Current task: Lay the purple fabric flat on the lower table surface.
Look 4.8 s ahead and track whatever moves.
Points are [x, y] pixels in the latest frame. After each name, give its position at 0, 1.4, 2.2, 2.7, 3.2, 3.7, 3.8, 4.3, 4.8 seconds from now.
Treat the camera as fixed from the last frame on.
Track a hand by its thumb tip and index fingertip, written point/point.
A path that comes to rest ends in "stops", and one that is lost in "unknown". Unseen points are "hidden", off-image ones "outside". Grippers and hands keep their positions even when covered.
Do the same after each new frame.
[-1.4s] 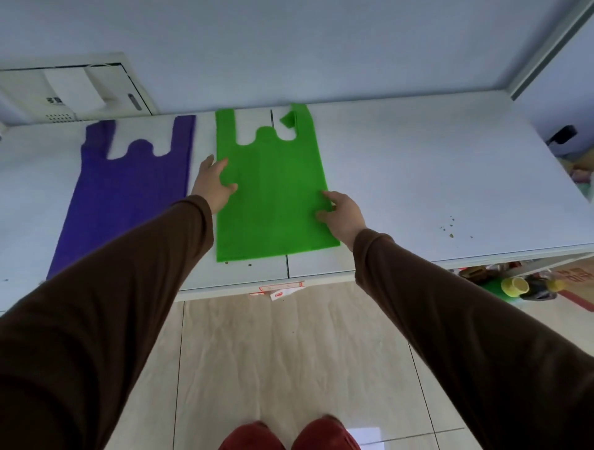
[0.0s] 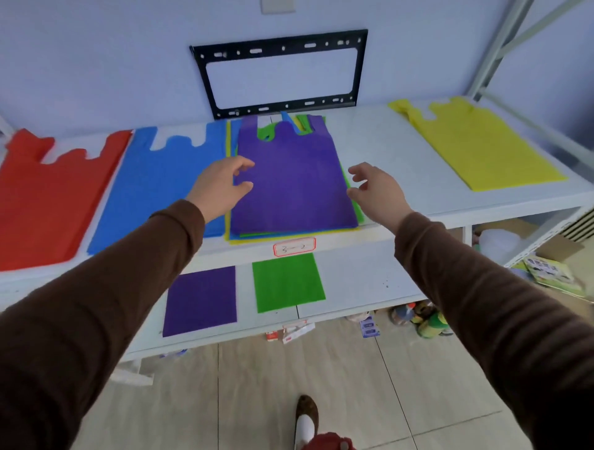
purple fabric bag: [291, 181] [282, 172] [318, 187] [304, 186] [214, 330] [202, 348] [202, 334] [198, 278] [202, 289]
left hand: [251, 183]/[253, 166] [246, 173]/[239, 157] [283, 174]/[284, 152] [261, 170]/[255, 125] [162, 326]/[147, 274] [162, 343]/[157, 303] [165, 330]/[162, 291] [167, 275]/[167, 250] [177, 283]/[177, 268]
right hand: [351, 191]/[351, 174] [323, 172]/[320, 154] [354, 189]/[349, 174] [348, 191]/[342, 164] [271, 356]/[264, 312] [245, 360]/[240, 326] [242, 341]/[237, 310] [224, 285]/[225, 262] [229, 299]/[231, 282]

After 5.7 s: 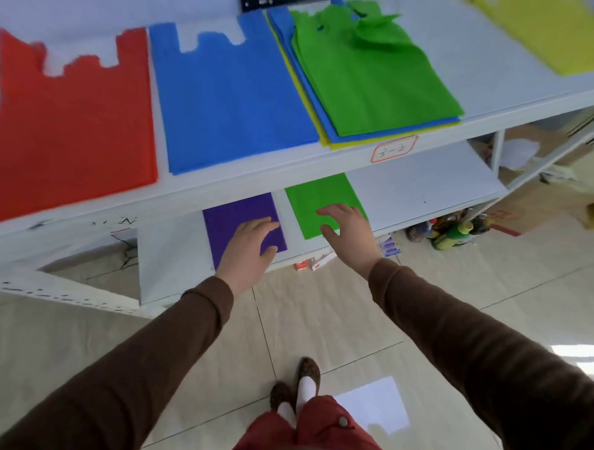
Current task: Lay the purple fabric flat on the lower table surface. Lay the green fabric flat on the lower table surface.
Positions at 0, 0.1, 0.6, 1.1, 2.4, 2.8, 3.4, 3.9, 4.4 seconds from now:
green fabric bag: [373, 79] [373, 79] [373, 79] [379, 71] [393, 55] [379, 75] [474, 110] [498, 266] [401, 236]
left hand: [276, 245]/[279, 221] [292, 239]/[298, 212] [342, 114]/[340, 84] [343, 98]/[302, 68] [355, 78]/[334, 56] [331, 63]/[323, 42] [399, 105]/[383, 51] [428, 265]/[407, 222] [348, 228]/[335, 197]
right hand: [326, 226]/[321, 213] [343, 220]/[337, 206] [435, 102]/[429, 86] [424, 96]/[427, 69] [434, 61]/[422, 52] [429, 82]/[411, 58] [524, 135]/[503, 88] [535, 286]/[500, 241] [428, 240]/[414, 204]

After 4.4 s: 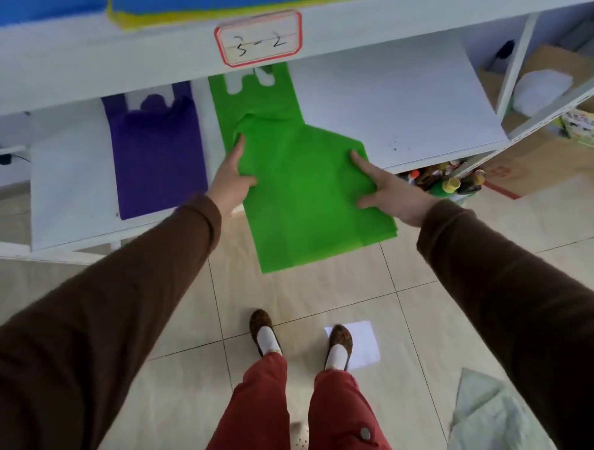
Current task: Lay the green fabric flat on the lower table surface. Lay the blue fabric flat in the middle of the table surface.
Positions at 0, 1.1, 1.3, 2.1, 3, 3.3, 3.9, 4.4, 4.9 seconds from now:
green fabric bag: [311, 195] [266, 139] [266, 140] [270, 160] stops
blue fabric bag: [186, 6] [186, 6] [186, 6] [186, 6] [186, 6] [186, 6] [262, 32] outside outside
left hand: [253, 178]/[239, 131] [232, 139]/[227, 116] [230, 141]/[226, 117] [255, 154]/[257, 136] outside outside outside outside outside
right hand: [355, 203]/[347, 150] [302, 152]/[303, 129] [304, 152]/[301, 128] [327, 152]/[323, 136] outside outside outside outside outside

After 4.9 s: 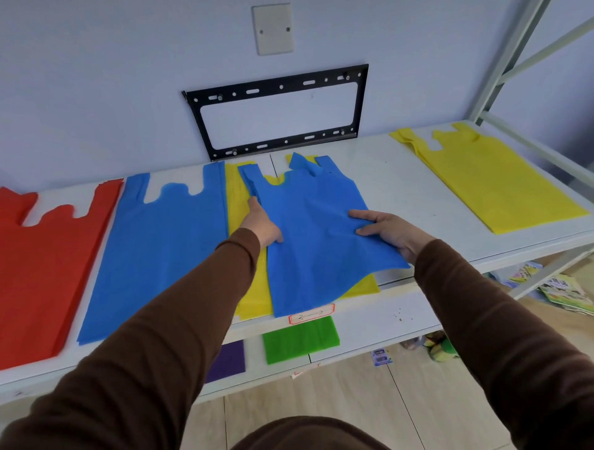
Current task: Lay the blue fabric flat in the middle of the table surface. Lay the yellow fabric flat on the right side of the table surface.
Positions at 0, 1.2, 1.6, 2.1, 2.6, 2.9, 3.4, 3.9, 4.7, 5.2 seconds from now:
blue fabric bag: [320, 237] [225, 132] [149, 253] [153, 258] [159, 248] stops
yellow fabric bag: [255, 288] [255, 288] [255, 288] [255, 288] [255, 288] [281, 245] [313, 232] [314, 233] [304, 237] [309, 233]
left hand: [283, 237]/[254, 198] [173, 114]/[161, 59] [116, 250]/[116, 217] [120, 255]/[116, 221] [206, 222]/[203, 202] [250, 229]/[234, 210] [274, 229]/[245, 197] [255, 221]/[231, 197] [254, 224]/[226, 194] [261, 210]/[262, 190]
right hand: [357, 232]/[348, 216] [286, 150]/[289, 117] [202, 261]/[206, 231] [211, 264]/[215, 236] [323, 250]/[338, 236] [331, 249]/[359, 230] [353, 230]/[354, 220] [349, 227]/[353, 212] [342, 242]/[362, 218] [346, 240]/[344, 233]

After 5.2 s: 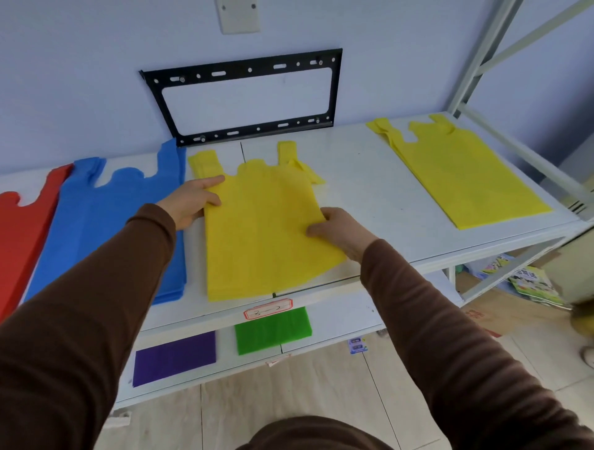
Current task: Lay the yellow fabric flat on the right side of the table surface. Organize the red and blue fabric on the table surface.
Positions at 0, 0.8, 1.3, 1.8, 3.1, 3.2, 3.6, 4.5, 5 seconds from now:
yellow fabric bag: [265, 227] [471, 123] [451, 183] [445, 189] [465, 182] [465, 181] [462, 181] [396, 153] [396, 153]
left hand: [223, 202]/[226, 180] [440, 102]/[418, 80] [426, 172]/[411, 149] [420, 176]/[403, 152] [488, 226]/[479, 206] [488, 226]/[479, 208] [478, 225]/[471, 205] [298, 227]/[293, 206] [97, 260]/[99, 238]
right hand: [307, 234]/[307, 227] [554, 124]/[548, 100] [523, 187]/[508, 169] [517, 182]/[505, 172] [532, 217]/[512, 201] [532, 217]/[512, 201] [535, 213]/[515, 197] [361, 211]/[353, 204] [209, 252]/[203, 237]

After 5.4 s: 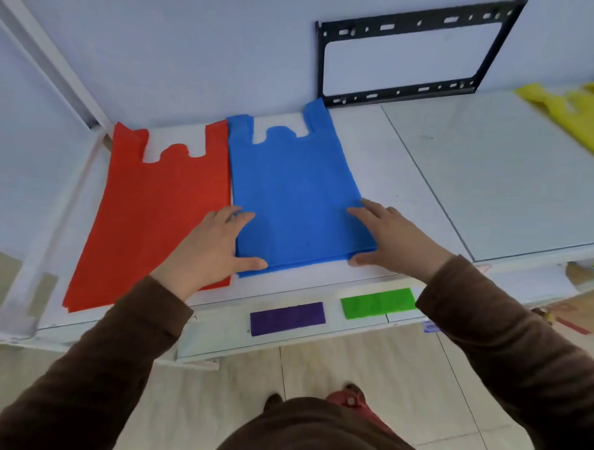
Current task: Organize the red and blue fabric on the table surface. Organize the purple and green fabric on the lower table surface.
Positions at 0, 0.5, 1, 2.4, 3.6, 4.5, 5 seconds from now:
red fabric bag stack: [156, 218] [156, 218] [156, 218] [167, 221] [152, 224] [141, 228] [158, 238]
left hand: [265, 263]/[252, 211] [261, 265]/[261, 220] [273, 264]/[281, 229] [73, 252]/[80, 237] [104, 300]/[88, 246] [101, 298]/[109, 267] [230, 370]/[241, 347]
right hand: [352, 260]/[351, 207] [351, 253]/[345, 225] [348, 252]/[336, 228] [225, 230]/[222, 213] [204, 275]/[209, 234] [207, 283]/[205, 258] [312, 339]/[305, 330]

